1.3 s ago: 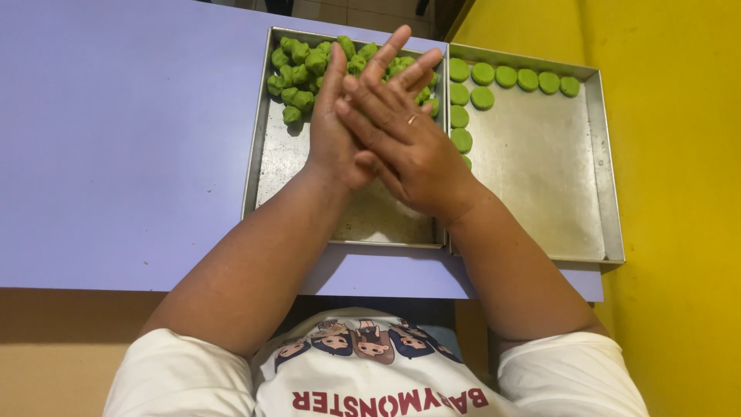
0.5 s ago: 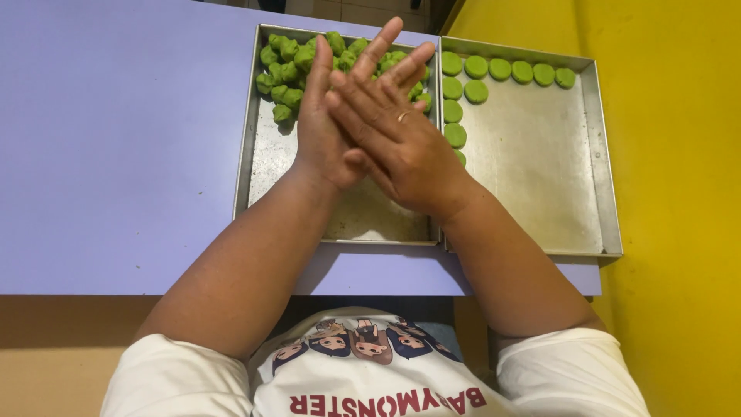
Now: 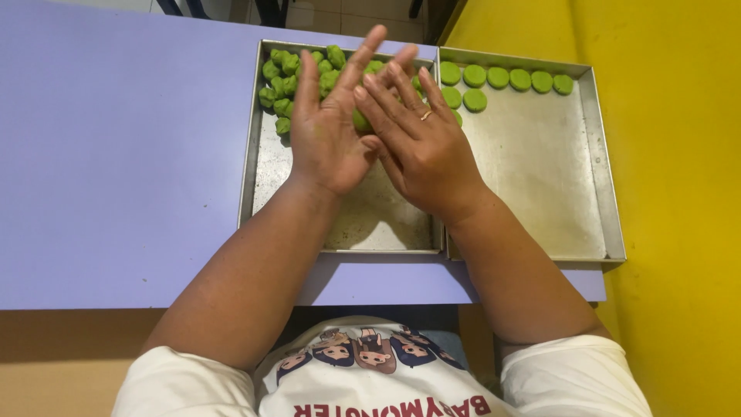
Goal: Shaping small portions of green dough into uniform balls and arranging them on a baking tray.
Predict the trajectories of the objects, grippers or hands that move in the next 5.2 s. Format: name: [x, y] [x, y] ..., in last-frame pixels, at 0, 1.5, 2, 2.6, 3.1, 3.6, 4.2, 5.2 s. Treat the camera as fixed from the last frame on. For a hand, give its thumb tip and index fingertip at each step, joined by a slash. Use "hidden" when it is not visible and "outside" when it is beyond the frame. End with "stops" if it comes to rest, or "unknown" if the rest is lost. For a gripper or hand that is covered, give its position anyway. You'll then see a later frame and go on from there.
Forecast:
green dough piece: [362, 120] hidden [358, 118] hidden hidden [357, 106] hidden [353, 113]
left hand: [303, 53]/[383, 29] [310, 56]/[391, 36] [287, 51]/[365, 19] [312, 56]/[385, 34] [302, 50]/[377, 20] [270, 45]/[349, 3] [316, 52]/[390, 31] [273, 46]/[348, 8]
right hand: [368, 134]/[360, 94] [348, 158]/[341, 99] [361, 142]/[354, 98] [336, 191]/[315, 147] [340, 161]/[331, 107] [361, 135]/[359, 92] [334, 182]/[320, 137] [355, 147]/[355, 99]

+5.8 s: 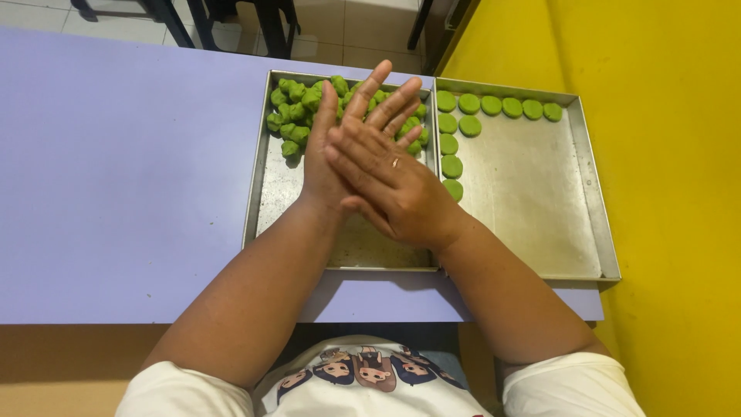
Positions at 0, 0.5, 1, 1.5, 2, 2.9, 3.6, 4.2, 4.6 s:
green dough piece: [350, 143] [342, 150] [348, 153] [349, 157] [353, 155] [357, 158] [365, 162] [369, 165] [355, 170]
left hand: [323, 84]/[389, 63] [296, 82]/[364, 52] [288, 82]/[362, 43] [284, 80]/[365, 40] [284, 80]/[363, 42] [286, 86]/[362, 49] [286, 87]/[365, 50] [293, 91]/[366, 49] [293, 90]/[361, 50]
right hand: [339, 199]/[330, 156] [360, 181]/[341, 139] [358, 184]/[334, 147] [361, 176]/[345, 140] [376, 163]/[357, 124] [358, 183]/[337, 153] [367, 180]/[345, 146] [361, 174]/[360, 144] [359, 179]/[352, 167]

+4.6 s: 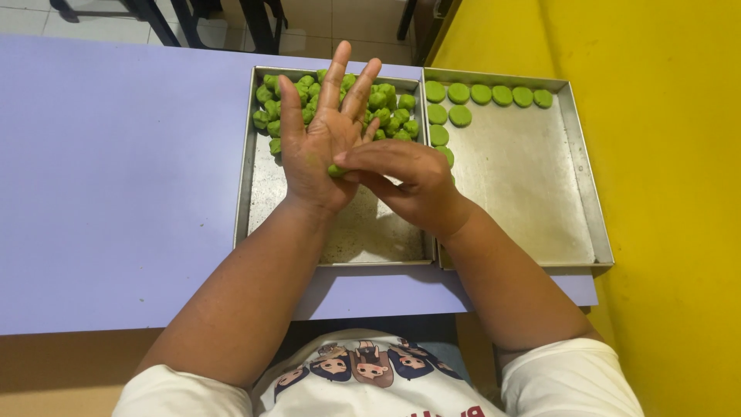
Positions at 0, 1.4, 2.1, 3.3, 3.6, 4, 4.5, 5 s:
green dough piece: [338, 169] [480, 115] stops
green dough piece: [402, 139] [402, 139] [397, 146] [361, 145] [344, 145] [350, 143] [348, 150] hidden
left hand: [278, 86]/[347, 43] [272, 89]/[323, 54] [280, 88]/[326, 59] [263, 83]/[332, 42] [268, 84]/[342, 43] [284, 85]/[364, 51] [263, 82]/[341, 38] [250, 85]/[322, 36]
right hand: [351, 175]/[342, 164] [482, 107]/[489, 106] [401, 156]/[403, 144] [341, 202]/[321, 168] [350, 174]/[336, 133] [353, 158]/[341, 116] [353, 166]/[339, 130] [348, 191]/[332, 159]

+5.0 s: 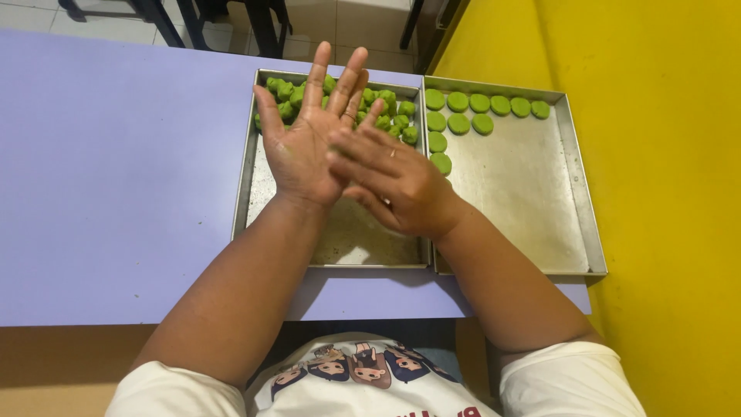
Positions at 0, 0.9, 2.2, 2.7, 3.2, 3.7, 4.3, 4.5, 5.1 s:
left hand: [254, 87]/[325, 42] [287, 91]/[355, 56] [293, 84]/[371, 63] [270, 81]/[343, 48] [307, 88]/[376, 67] [302, 86]/[374, 69] [291, 86]/[355, 63] [305, 81]/[375, 69] [304, 85]/[370, 66]
right hand: [346, 193]/[331, 161] [325, 219]/[307, 174] [347, 168]/[339, 124] [344, 187]/[334, 148] [333, 212]/[316, 164] [345, 175]/[336, 125] [338, 210]/[315, 171] [353, 162]/[345, 119] [339, 215]/[315, 172]

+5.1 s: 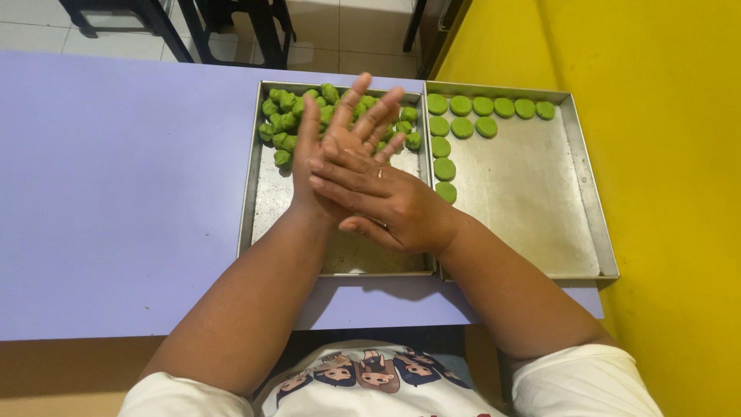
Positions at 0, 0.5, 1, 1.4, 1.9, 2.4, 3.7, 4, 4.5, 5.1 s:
left hand: [303, 96]/[368, 74] [310, 95]/[377, 80] [272, 91]/[337, 60] [274, 89]/[340, 60] [312, 101]/[383, 80] [316, 101]/[382, 88] [277, 97]/[347, 64] [307, 97]/[376, 78] [284, 98]/[356, 67] [304, 101]/[375, 78]
right hand: [340, 224]/[315, 182] [347, 182]/[337, 135] [350, 185]/[340, 147] [351, 192]/[339, 157] [337, 221]/[314, 175] [350, 188]/[340, 139] [353, 189]/[345, 153] [353, 176]/[344, 132] [357, 180]/[350, 141] [334, 226]/[311, 185]

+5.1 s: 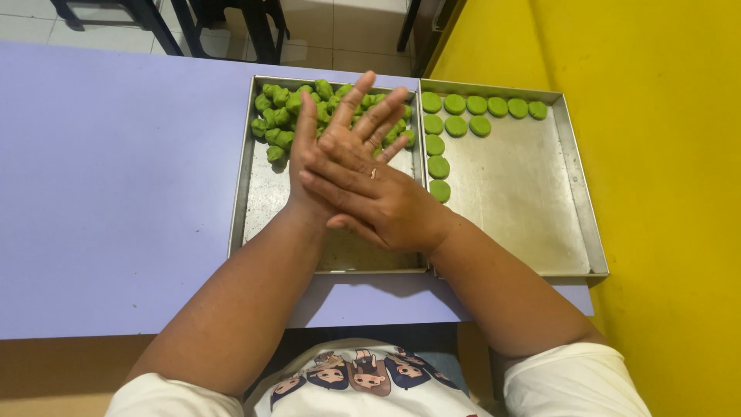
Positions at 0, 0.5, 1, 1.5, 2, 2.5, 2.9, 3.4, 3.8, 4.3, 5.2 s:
left hand: [298, 94]/[370, 73] [301, 92]/[377, 77] [283, 89]/[357, 61] [273, 91]/[345, 63] [298, 92]/[362, 74] [314, 95]/[382, 83] [308, 93]/[379, 79] [305, 92]/[372, 76] [302, 89]/[366, 72] [277, 86]/[342, 58] [296, 88]/[359, 65]
right hand: [328, 221]/[305, 179] [338, 191]/[328, 140] [353, 166]/[345, 127] [344, 198]/[329, 162] [334, 217]/[314, 180] [332, 205]/[314, 164] [333, 208]/[311, 169] [346, 174]/[337, 130] [344, 176]/[337, 130] [354, 174]/[344, 136] [331, 210]/[313, 173]

